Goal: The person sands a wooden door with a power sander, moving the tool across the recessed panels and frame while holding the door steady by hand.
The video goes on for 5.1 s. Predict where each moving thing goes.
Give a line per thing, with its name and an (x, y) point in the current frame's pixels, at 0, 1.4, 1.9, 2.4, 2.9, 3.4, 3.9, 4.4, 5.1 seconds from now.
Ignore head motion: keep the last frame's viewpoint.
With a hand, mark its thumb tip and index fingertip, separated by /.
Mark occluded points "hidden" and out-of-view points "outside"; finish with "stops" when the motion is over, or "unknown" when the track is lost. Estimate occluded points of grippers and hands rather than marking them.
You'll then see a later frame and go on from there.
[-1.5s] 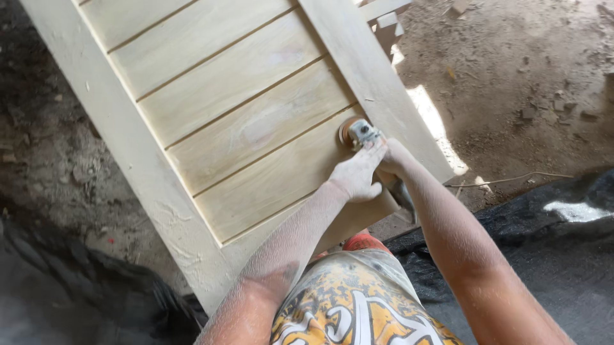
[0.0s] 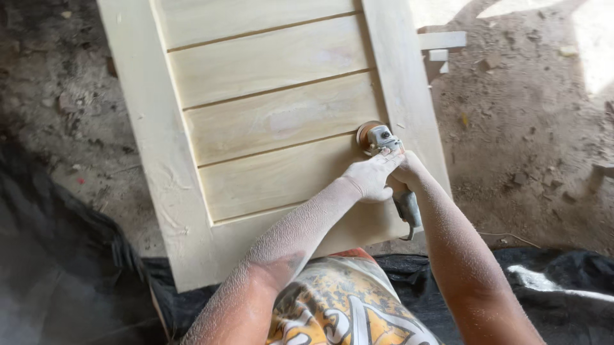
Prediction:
orange and grey angle grinder with sanding disc: (391, 156) (392, 176) (391, 180) (388, 177) (383, 161) (368, 180) (396, 188) (351, 199) (291, 211)
left hand: (386, 188)/(399, 152) (388, 212)/(403, 177) (387, 222)/(404, 185) (388, 218)/(403, 178) (387, 201)/(399, 161) (368, 224)/(379, 184) (386, 228)/(405, 192) (339, 243)/(351, 205) (280, 259)/(280, 219)
right hand: (377, 162)/(384, 164) (377, 182)/(380, 182) (377, 187)/(377, 185) (371, 182)/(375, 181) (366, 169)/(369, 169) (356, 187)/(359, 188) (379, 190)/(380, 188) (344, 205)/(348, 201) (296, 221)/(304, 218)

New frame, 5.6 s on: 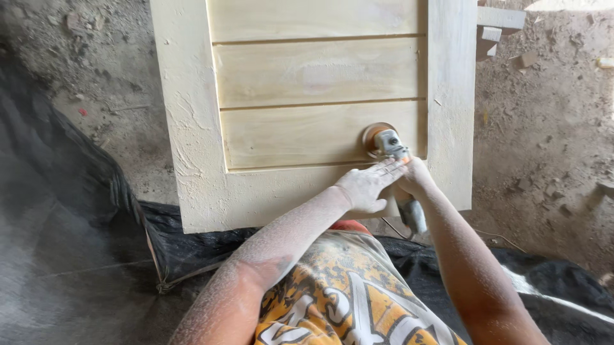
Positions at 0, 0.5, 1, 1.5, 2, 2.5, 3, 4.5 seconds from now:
orange and grey angle grinder with sanding disc: (399, 163) (407, 140) (278, 152) (235, 169) (229, 129) (235, 176) (274, 181) (394, 155)
left hand: (382, 198)/(406, 164) (389, 175)/(414, 140) (251, 193)/(264, 150) (204, 206)/(221, 168) (208, 168)/(216, 125) (205, 214)/(220, 176) (223, 221)/(241, 190) (193, 123)/(174, 110)
right hand: (391, 167)/(394, 168) (394, 145)/(397, 150) (285, 157)/(291, 162) (239, 174)/(243, 175) (233, 135)/(238, 139) (238, 181)/(241, 179) (259, 183)/(270, 182) (378, 154)/(387, 152)

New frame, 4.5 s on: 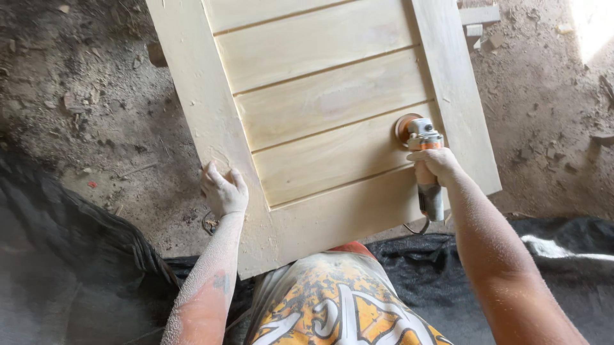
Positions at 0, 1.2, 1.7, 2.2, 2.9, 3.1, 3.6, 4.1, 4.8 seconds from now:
orange and grey angle grinder with sanding disc: (426, 155) (438, 110) (420, 88) (357, 112) (394, 113) (345, 136) (436, 108) (421, 67) (318, 81)
right hand: (410, 158)/(417, 155) (422, 117)/(428, 114) (405, 95)/(412, 92) (350, 128)/(359, 120) (377, 123)/(385, 118) (340, 141)/(349, 138) (420, 114)/(426, 111) (405, 73)/(410, 70) (307, 93)/(315, 83)

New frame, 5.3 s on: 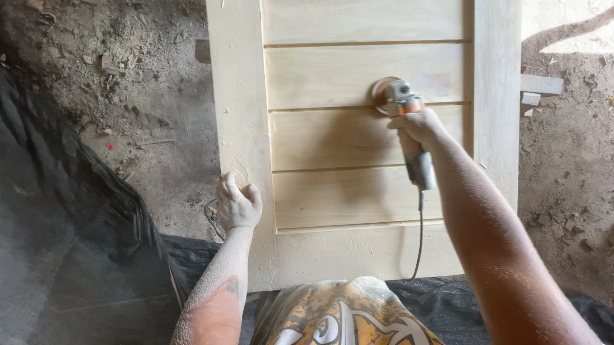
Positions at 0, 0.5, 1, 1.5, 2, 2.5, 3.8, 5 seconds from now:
orange and grey angle grinder with sanding disc: (410, 122) (467, 112) (470, 87) (474, 73) (456, 115) (415, 99) (435, 127) (409, 114)
right hand: (391, 127)/(400, 121) (450, 113)/(454, 111) (454, 89)/(462, 86) (457, 75)/(461, 66) (440, 120)/(448, 115) (399, 107)/(408, 102) (418, 135)/(425, 129) (390, 119)/(398, 109)

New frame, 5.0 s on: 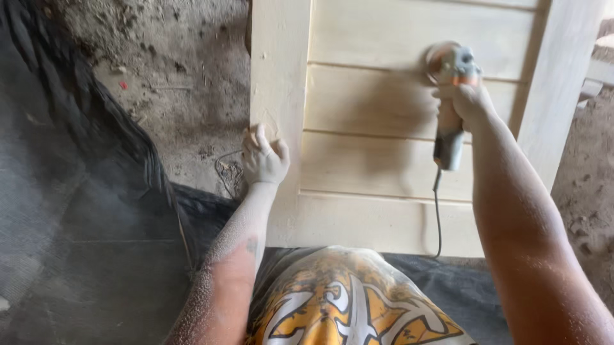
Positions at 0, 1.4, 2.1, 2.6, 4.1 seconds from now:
orange and grey angle grinder with sanding disc: (458, 94) (248, 248) (112, 124) (199, 124) (340, 73)
left hand: (277, 145)/(258, 127) (222, 295)/(236, 269) (86, 167)/(104, 156) (156, 161)/(184, 148) outside
right hand: (436, 97)/(446, 88) (285, 298)/(292, 267) (250, 316)/(242, 288) (241, 234)/(249, 211) (331, 51)/(339, 69)

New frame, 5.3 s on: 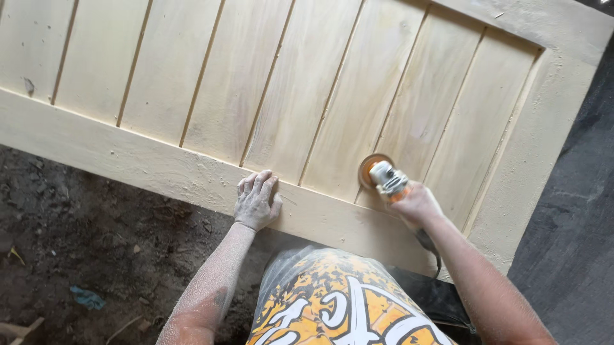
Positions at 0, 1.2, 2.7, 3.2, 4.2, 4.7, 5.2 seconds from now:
orange and grey angle grinder with sanding disc: (400, 196) (428, 79) (432, 58) (358, 157) (372, 14) (327, 142) (370, 36)
left hand: (277, 196)/(274, 176) (277, 191)/(275, 171) (275, 187)/(274, 172) (249, 112)/(231, 92) (246, 103)/(231, 87) (233, 94)/(226, 89) (223, 97)/(208, 80)
right hand: (390, 202)/(397, 194) (412, 88)/(422, 84) (415, 68)/(424, 62) (356, 164)/(360, 153) (357, 33)/(368, 25) (326, 152)/(336, 142) (360, 53)/(370, 44)

